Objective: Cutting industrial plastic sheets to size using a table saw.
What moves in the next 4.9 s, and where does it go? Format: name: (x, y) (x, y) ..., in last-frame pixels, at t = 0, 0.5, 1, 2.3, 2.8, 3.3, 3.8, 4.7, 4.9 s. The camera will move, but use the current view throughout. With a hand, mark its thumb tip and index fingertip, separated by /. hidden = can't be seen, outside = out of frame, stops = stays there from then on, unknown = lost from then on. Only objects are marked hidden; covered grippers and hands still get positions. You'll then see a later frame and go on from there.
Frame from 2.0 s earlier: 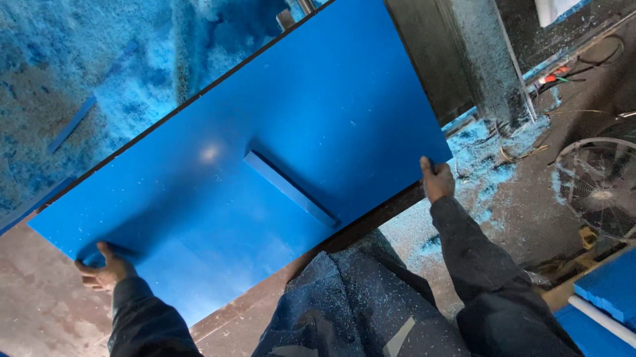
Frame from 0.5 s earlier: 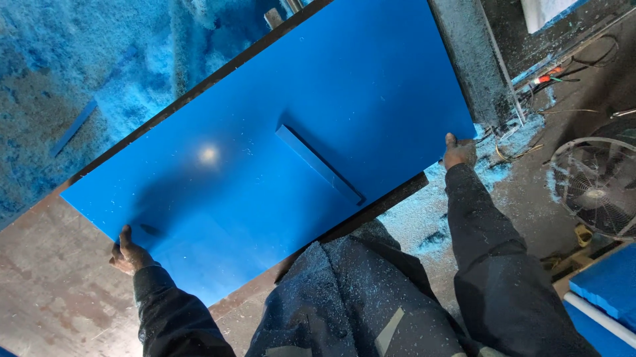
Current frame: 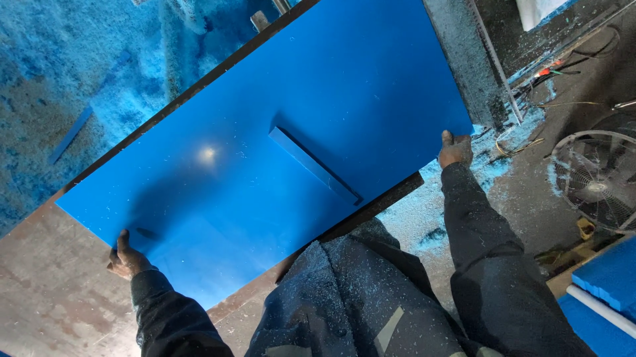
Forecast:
large blue plastic sheet: (273, 141) (275, 143) (277, 138) (266, 124) (236, 135) (241, 136) stops
blue plastic push stick: (314, 166) (314, 166) (314, 166) (318, 151) (441, 184) (457, 161) stops
rusty metal sliding saw table: (72, 278) (72, 278) (72, 278) (72, 278) (140, 321) (171, 311) stops
left hand: (123, 232)/(119, 240) (125, 235)/(123, 233) (123, 228)/(116, 239) (314, 204)/(302, 174) (324, 206)/(295, 164) (322, 194)/(283, 159) (317, 190)/(282, 154) (321, 188)/(284, 149) (319, 188)/(284, 148)
right hand: (444, 132)/(460, 129) (444, 131)/(461, 130) (442, 130)/(453, 132) (345, 171)/(358, 156) (440, 198)/(444, 201) (451, 175)/(447, 186) (448, 173)/(445, 184) (447, 170)/(442, 181) (444, 169)/(441, 183)

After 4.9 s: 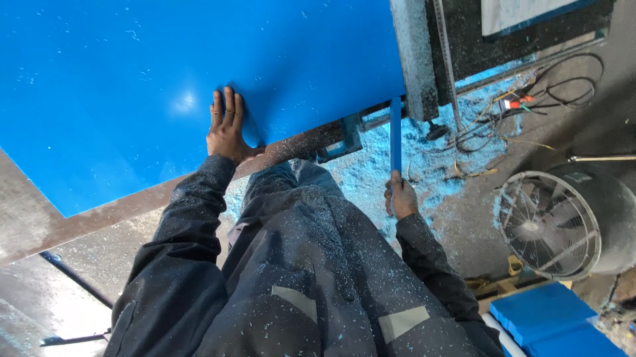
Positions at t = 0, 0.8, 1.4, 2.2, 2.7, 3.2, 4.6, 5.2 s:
large blue plastic sheet: (191, 55) (182, 50) (189, 44) (168, 32) (158, 18) (155, 0) outside outside
blue plastic push stick: (396, 142) (394, 137) (392, 124) (391, 112) (387, 94) (384, 65) outside outside
rusty metal sliding saw table: (18, 216) (4, 211) (11, 209) (3, 194) (1, 182) (19, 155) (14, 89) (7, 64)
left hand: (264, 153)/(237, 95) (261, 146)/(232, 88) (252, 137)/(221, 75) (247, 122)/(215, 58) (240, 109)/(206, 38) (230, 84)/(194, 8) (207, 28)/outside (192, 1)/outside
right hand: (394, 173)/(387, 187) (393, 167)/(387, 181) (391, 156)/(385, 172) (391, 143)/(386, 161) (387, 125)/(383, 146) (385, 98)/(384, 119) (376, 37)/(377, 66) (366, 1)/(370, 35)

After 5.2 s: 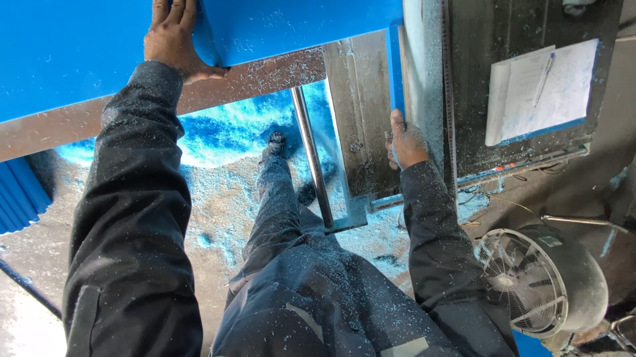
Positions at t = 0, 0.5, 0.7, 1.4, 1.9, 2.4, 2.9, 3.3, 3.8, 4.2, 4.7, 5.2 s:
large blue plastic sheet: (229, 22) (220, 11) (216, 6) outside outside outside outside (111, 7) (128, 5) (113, 3) (152, 47) (177, 63)
blue plastic push stick: (396, 77) (398, 61) (398, 52) outside (353, 76) (241, 148) (140, 78) (208, 221) stops
rusty metal sliding saw table: (30, 134) (22, 113) (17, 109) outside outside outside outside outside outside outside outside outside
left hand: (223, 74)/outside (219, 57)/outside (216, 51)/outside (207, 34)/outside (121, 46)/outside (81, 79)/(16, 23) (43, 62)/(37, 42) outside outside outside outside outside
right hand: (394, 112)/(393, 136) (396, 95)/(394, 122) (396, 86)/(393, 114) outside/(392, 31) (341, 117)/(332, 134) (208, 182)/(218, 182) (92, 121)/(129, 114) (118, 120)/(156, 130) (120, 136)/(141, 137) (179, 152)/(200, 157) (239, 167)/(254, 166) (275, 178)/(302, 174)

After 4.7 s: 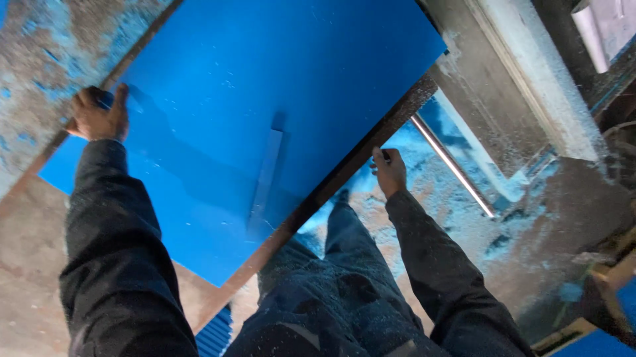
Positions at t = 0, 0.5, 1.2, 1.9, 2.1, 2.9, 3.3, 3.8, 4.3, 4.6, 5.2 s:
large blue plastic sheet: (253, 104) (280, 104) (315, 121) (330, 146) (324, 154) (351, 135) (356, 136) (356, 132) (365, 126) (365, 125) (352, 104)
blue plastic push stick: (265, 183) (265, 183) (265, 183) (265, 183) (265, 183) (265, 183) (265, 183) (265, 183) (265, 183) (265, 183) (357, 176)
rusty metal sliding saw table: (35, 258) (109, 266) (161, 282) (205, 291) stops
left hand: (126, 87)/(95, 86) (140, 92)/(121, 94) (207, 107)/(180, 109) (216, 239)/(199, 255) (207, 247)/(198, 255) (234, 228)/(223, 232) (246, 221)/(230, 230) (245, 220)/(230, 224) (255, 218)/(236, 222) (255, 217)/(235, 220) (282, 220)/(268, 236)
right hand: (377, 153)/(381, 148) (409, 145)/(419, 134) (428, 150)/(438, 141) (477, 125)/(505, 120) (473, 126)/(503, 116) (498, 108)/(499, 123) (503, 106)/(497, 119) (490, 116)/(500, 131) (511, 97)/(515, 109) (495, 102)/(521, 101) (354, 177)/(368, 159)

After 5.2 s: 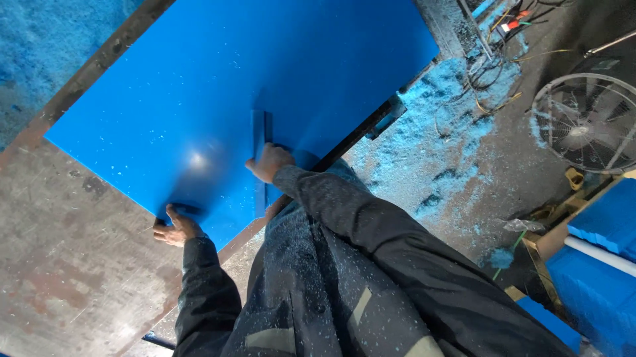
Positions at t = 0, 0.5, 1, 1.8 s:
large blue plastic sheet: (248, 84) (251, 69) (244, 90) (253, 105)
blue plastic push stick: (260, 162) (408, 139) (451, 99) (461, 89)
rusty metal sliding saw table: (79, 233) (79, 233) (172, 270) (201, 277)
left hand: (166, 204)/(158, 221) (281, 174)/(254, 155) (329, 132)/(295, 99) (342, 142)/(295, 108)
right hand: (250, 162)/(270, 144) (406, 127)/(391, 131) (447, 137)/(439, 138) (462, 121)/(465, 124)

